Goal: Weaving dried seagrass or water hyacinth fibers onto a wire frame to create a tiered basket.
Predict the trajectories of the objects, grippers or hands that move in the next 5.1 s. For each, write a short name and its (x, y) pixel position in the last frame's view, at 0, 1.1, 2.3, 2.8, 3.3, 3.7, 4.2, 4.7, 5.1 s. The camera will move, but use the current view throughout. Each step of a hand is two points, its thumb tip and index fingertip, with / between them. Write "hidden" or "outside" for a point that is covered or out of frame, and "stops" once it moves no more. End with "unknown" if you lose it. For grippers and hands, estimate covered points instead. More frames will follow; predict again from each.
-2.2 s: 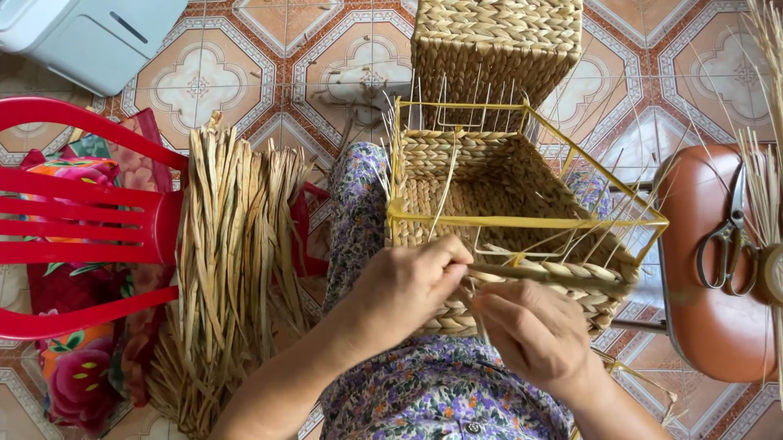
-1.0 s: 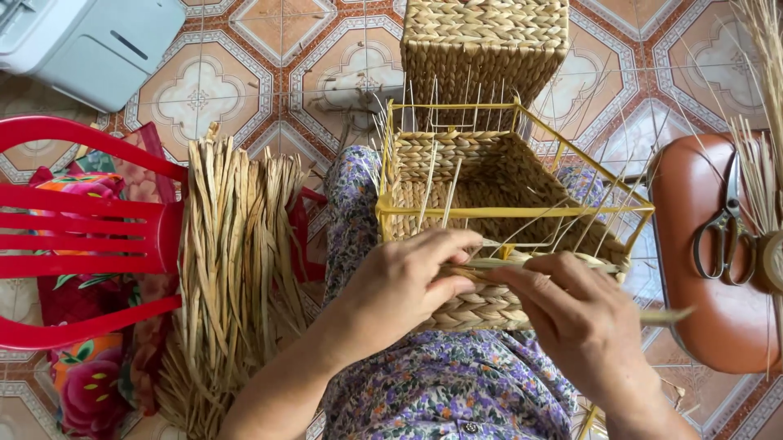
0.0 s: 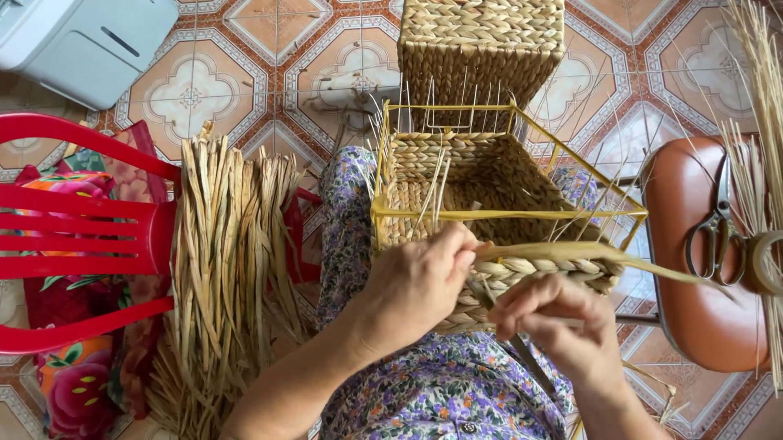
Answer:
partly woven wire-frame basket: (489, 222) (490, 219) (490, 219) (490, 216) (501, 220) (505, 223) (512, 222) (501, 219) (501, 224)
tan water hyacinth strand: (599, 254) (609, 293) (652, 311) (665, 317) (704, 322) (723, 336) (729, 335) (554, 298) (554, 298)
greenish water hyacinth strand: (520, 348) (508, 292) (621, 317) (627, 321) (661, 331) (658, 333) (646, 323) (572, 268) (558, 273)
left hand: (471, 253)/(465, 253) (484, 266)/(481, 247) (484, 289)/(473, 287) (479, 285)/(475, 284) (475, 276)/(468, 279) (476, 274)/(472, 269) (491, 267)/(488, 253) (469, 254)/(463, 243) (478, 273)/(480, 263)
right hand: (536, 311)/(526, 307) (535, 320)/(534, 299) (510, 259)/(508, 234) (512, 259)/(519, 221) (516, 255)/(518, 224) (516, 254)/(523, 248) (541, 263)/(544, 264) (578, 282)/(584, 278) (594, 289)/(597, 282)

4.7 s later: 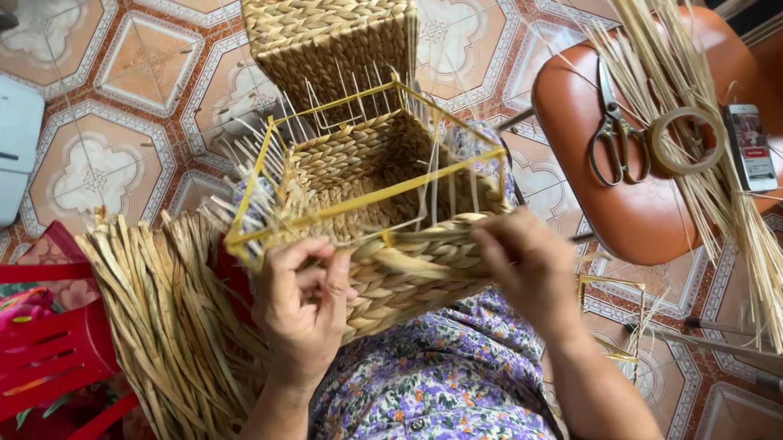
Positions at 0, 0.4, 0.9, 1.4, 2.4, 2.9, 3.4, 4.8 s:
partly woven wire-frame basket: (373, 210) (383, 213) (366, 216) (360, 221) (366, 215) (366, 218) (365, 214) (359, 229)
tan water hyacinth strand: (422, 265) (422, 265) (494, 288) (541, 260) (550, 179) (516, 189) (534, 218) (469, 281)
greenish water hyacinth strand: (459, 230) (455, 237) (432, 232) hidden hidden (442, 290) (423, 271) (539, 260)
left hand: (350, 257)/(340, 249) (371, 270)/(367, 260) (382, 274)/(400, 247) (381, 247)/(392, 245) (389, 249)/(387, 239) (405, 255)/(417, 232) (398, 247)/(404, 230) (431, 247)/(432, 235)
right hand: (472, 241)/(475, 234) (494, 240)/(494, 232) (457, 296)/(454, 273) (430, 230)/(422, 192) (432, 224)/(436, 216) (441, 253)/(447, 228) (460, 274)/(431, 272) (462, 240)/(467, 229)

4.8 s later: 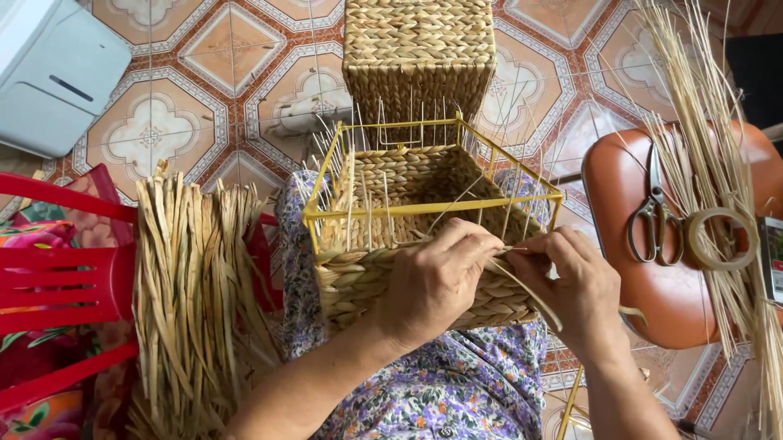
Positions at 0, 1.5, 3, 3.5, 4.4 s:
partly woven wire-frame basket: (426, 226) (459, 225) (463, 223) (438, 227) (435, 217)
tan water hyacinth strand: (529, 293) (545, 255) (548, 252) (537, 269) (557, 275)
greenish water hyacinth strand: (587, 293) (566, 274) (571, 271) (548, 299) (602, 294)
long water hyacinth strand: hidden hidden (157, 266) (73, 317) (745, 347)
left hand: (494, 256)/(500, 245) (198, 278)/(189, 281) (180, 263)/(168, 266) outside (486, 256)/(487, 229)
right hand: (516, 259)/(525, 250) (584, 260)/(579, 255) (590, 251)/(585, 249) (560, 253)/(555, 249) (719, 337)/(715, 306)

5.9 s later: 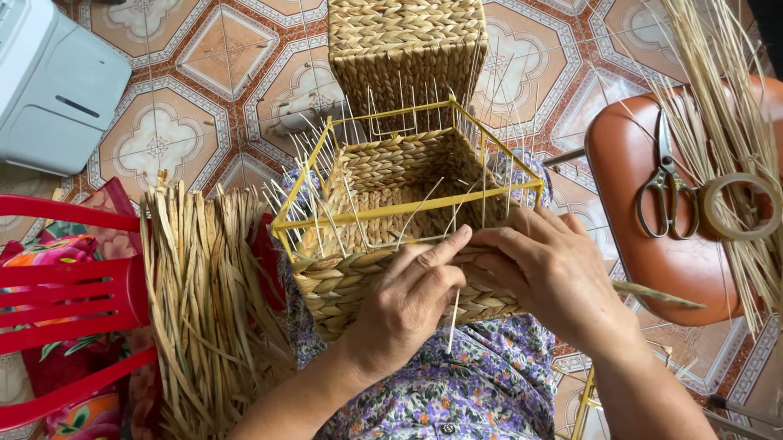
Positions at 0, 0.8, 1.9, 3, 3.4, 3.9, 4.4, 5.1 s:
partly woven wire-frame basket: (410, 220) (414, 221) (433, 218) (439, 213) (440, 214) (440, 210) (429, 219) (404, 224)
tan water hyacinth strand: hidden (667, 302) (563, 313) (556, 301) (555, 302) (557, 301) (540, 294) (499, 270)
long water hyacinth strand: (618, 287) (561, 185) (611, 278) (611, 280) (609, 281) (614, 280) (597, 272) (576, 266)
left hand: (458, 279)/(454, 277) (469, 249)/(467, 241) (493, 249)/(499, 243) (496, 250)/(503, 243) (496, 252)/(503, 244) (498, 249)/(503, 242) (471, 277)/(469, 256) (489, 253)/(485, 243)
right hand: (480, 266)/(477, 235) (514, 273)/(516, 250) outside outside outside outside unknown

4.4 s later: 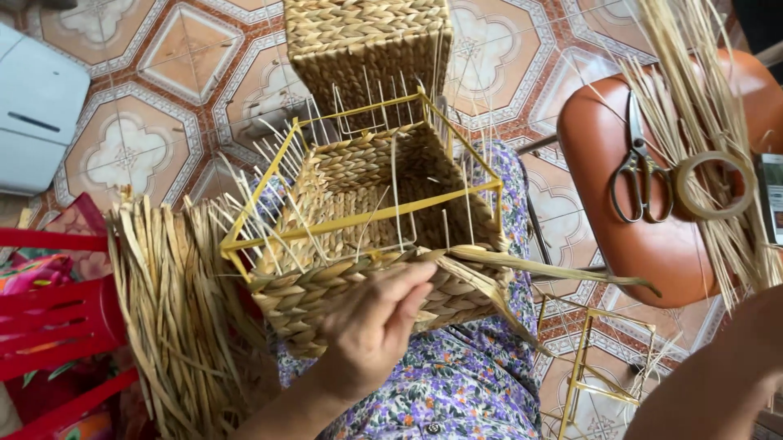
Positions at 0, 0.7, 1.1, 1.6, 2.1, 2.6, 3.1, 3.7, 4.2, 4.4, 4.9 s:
partly woven wire-frame basket: (377, 230) (355, 236) (353, 238) (350, 236) (349, 232) (345, 237) (352, 236) (354, 238) (351, 237) stops
tan water hyacinth strand: (492, 296) (450, 276) (515, 272) (502, 289) (492, 301) (485, 251) (507, 266) (593, 251) (599, 242) (509, 198) (479, 223)
long water hyacinth strand: (544, 269) (524, 265) (586, 164) (521, 347) (531, 229) (512, 323) (526, 243) (498, 279) (508, 272) (504, 272) (546, 293)
left hand: (425, 284)/(419, 264) (442, 258)/(438, 247) (443, 245)/(435, 237) (437, 241)/(436, 237) (448, 246)/(448, 238) (435, 253)/(430, 228) (475, 270)/(460, 255) (464, 244)/(450, 248) (469, 235)/(459, 228) (459, 236)/(453, 225) (492, 256)/(486, 226)

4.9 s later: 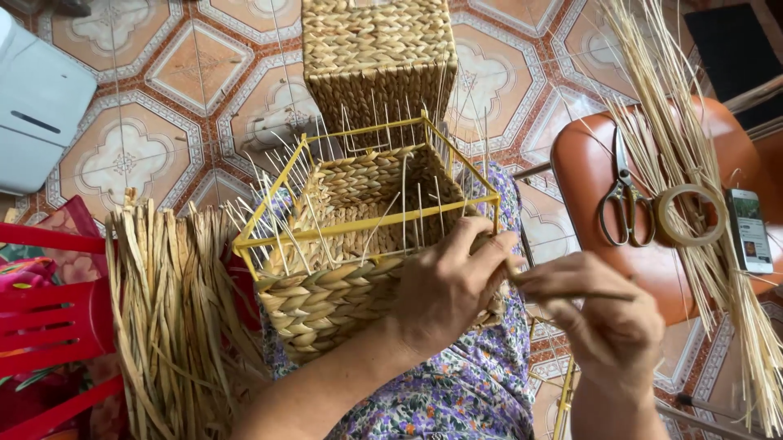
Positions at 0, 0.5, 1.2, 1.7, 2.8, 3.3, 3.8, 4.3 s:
tan water hyacinth strand: (503, 225) (470, 251) (469, 251) (487, 255) (525, 286) (535, 230) (546, 172) (449, 242)
long water hyacinth strand: (569, 291) (512, 230) (494, 140) (504, 171) (490, 222) (405, 353) (416, 365) (445, 360)
left hand: (514, 256)/(510, 229) (499, 241)/(497, 229) (482, 225)/(485, 211) (481, 227)/(471, 223) (475, 303)/(462, 261) (408, 359)/(407, 381) (479, 233)/(478, 223) (419, 258)/(421, 244)
right hand: (557, 287)/(551, 272) (518, 233)/(515, 220) (506, 247)/(518, 208) (495, 252)/(513, 221) (498, 255)/(508, 227) (489, 247)/(480, 221) (507, 229)/(505, 220) (480, 239)/(478, 228)

